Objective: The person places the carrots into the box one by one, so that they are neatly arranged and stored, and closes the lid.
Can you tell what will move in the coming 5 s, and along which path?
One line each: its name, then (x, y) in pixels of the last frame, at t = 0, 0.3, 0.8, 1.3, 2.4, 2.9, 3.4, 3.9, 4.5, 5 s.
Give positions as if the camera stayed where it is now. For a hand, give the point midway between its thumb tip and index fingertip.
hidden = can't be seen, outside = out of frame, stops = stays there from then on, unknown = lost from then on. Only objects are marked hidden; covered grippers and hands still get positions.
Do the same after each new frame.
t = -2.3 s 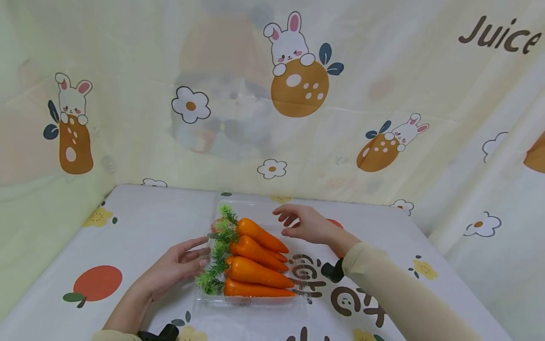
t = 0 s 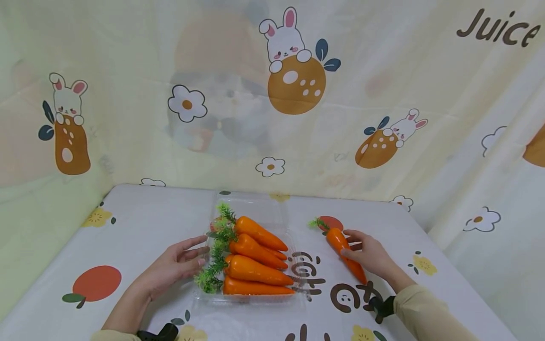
orange toy carrot with green leaves: (344, 252) (344, 251) (344, 250) (340, 239) (296, 223) (272, 234) (261, 243) (255, 250) stops
right hand: (348, 240) (347, 242) (347, 241) (345, 231) (303, 220) (282, 227) (271, 237) (267, 244) (267, 251) (269, 250)

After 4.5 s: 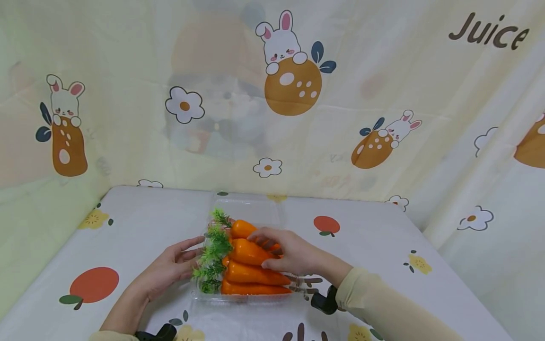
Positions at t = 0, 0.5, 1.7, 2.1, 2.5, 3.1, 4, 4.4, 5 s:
right hand: (264, 251) (266, 250) (269, 250) (274, 246) (287, 238) (306, 222) (304, 217) (297, 221) (293, 221)

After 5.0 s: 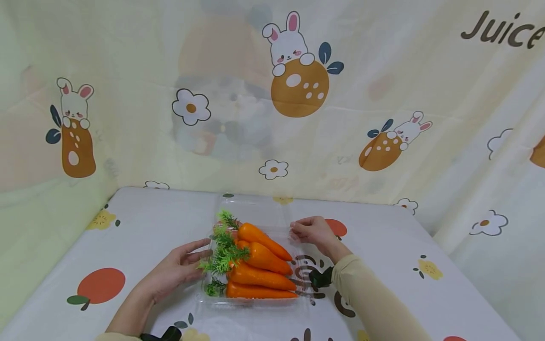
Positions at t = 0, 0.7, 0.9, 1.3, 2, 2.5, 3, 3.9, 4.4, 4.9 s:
left hand: (220, 251) (221, 251) (221, 251) (222, 251) (209, 231) (217, 198) (219, 219) (215, 285) stops
right hand: (299, 224) (302, 220) (303, 220) (304, 225) (304, 231) (305, 232) (308, 235) (309, 236) (329, 255) (329, 285)

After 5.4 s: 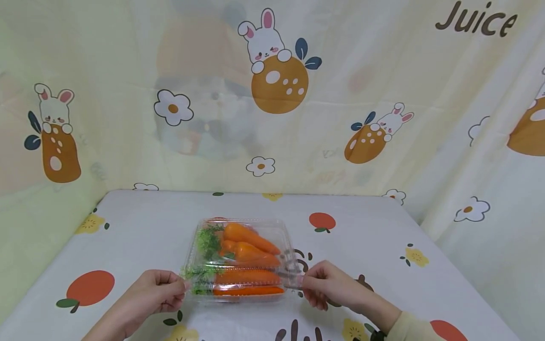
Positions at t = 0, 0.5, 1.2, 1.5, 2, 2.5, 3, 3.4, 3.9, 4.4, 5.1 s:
left hand: (200, 282) (200, 286) (202, 292) (203, 293) (203, 291) (198, 290) (203, 293) (205, 296) (203, 292) stops
right hand: (311, 285) (309, 293) (304, 297) (304, 294) stops

